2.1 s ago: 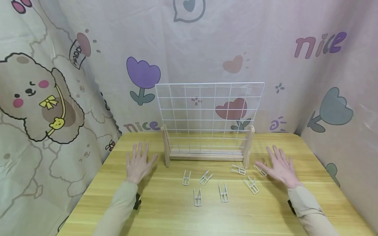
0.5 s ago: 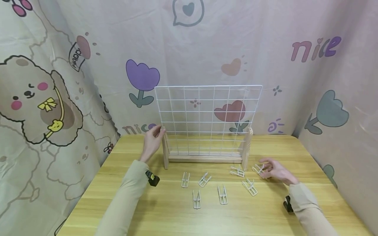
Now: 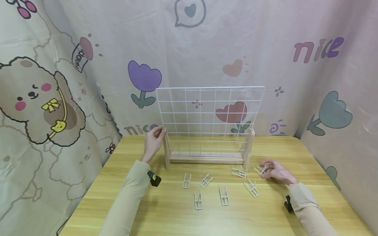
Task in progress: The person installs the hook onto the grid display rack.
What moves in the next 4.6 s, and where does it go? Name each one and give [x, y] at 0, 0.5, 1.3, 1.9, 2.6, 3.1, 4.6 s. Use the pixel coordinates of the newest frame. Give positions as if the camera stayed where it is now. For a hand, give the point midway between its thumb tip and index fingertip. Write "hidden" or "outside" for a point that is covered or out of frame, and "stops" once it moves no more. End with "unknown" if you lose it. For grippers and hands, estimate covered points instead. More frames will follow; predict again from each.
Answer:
white wire hook: [260, 172] [262, 173] [263, 170] [262, 160] [263, 142] [259, 129] [254, 106]
right hand: [259, 172] [261, 176] [261, 174] [259, 163] [260, 143] [256, 131] [251, 109]

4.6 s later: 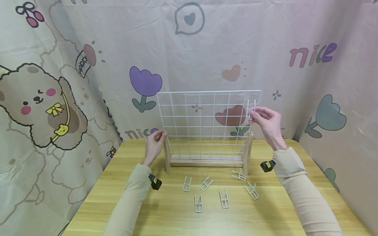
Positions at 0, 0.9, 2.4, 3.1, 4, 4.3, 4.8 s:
right hand: [249, 111] [248, 113] [247, 123] [249, 147] [254, 183] [255, 189] [254, 192]

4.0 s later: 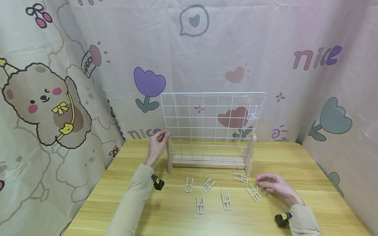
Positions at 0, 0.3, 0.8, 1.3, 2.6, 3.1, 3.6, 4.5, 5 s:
white wire hook: [255, 193] [255, 193] [254, 193] [254, 193] [255, 194] [253, 192] [253, 188] [242, 161] [233, 144]
right hand: [256, 185] [257, 191] [257, 194] [253, 194] [254, 196] [255, 196] [255, 194] [240, 166] [231, 147]

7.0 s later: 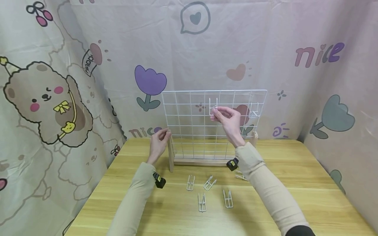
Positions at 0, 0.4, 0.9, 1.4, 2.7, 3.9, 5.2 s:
right hand: [211, 110] [210, 110] [209, 111] [210, 113] [209, 115] [212, 122] [241, 171]

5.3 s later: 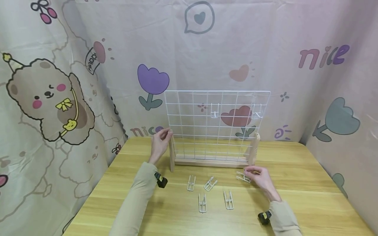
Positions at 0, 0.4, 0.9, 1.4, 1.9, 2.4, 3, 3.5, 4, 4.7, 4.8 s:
white wire hook: [243, 177] [239, 180] [236, 181] [236, 181] [235, 181] [236, 181] [236, 181] [235, 181] [235, 181] [235, 176] [235, 175]
right hand: [242, 173] [237, 176] [234, 180] [235, 182] [236, 183] [237, 184] [236, 184] [236, 186] [236, 185] [236, 182] [235, 181]

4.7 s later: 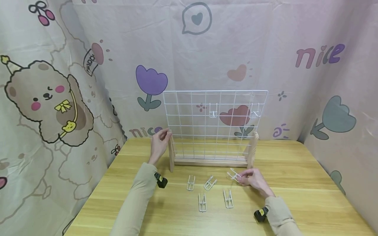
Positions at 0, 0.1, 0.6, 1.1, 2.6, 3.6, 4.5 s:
white wire hook: [234, 175] [234, 174] [232, 168] [228, 160] [206, 132] [191, 116] [186, 107]
right hand: [235, 181] [235, 180] [231, 173] [227, 165] [202, 136] [188, 119] [181, 110]

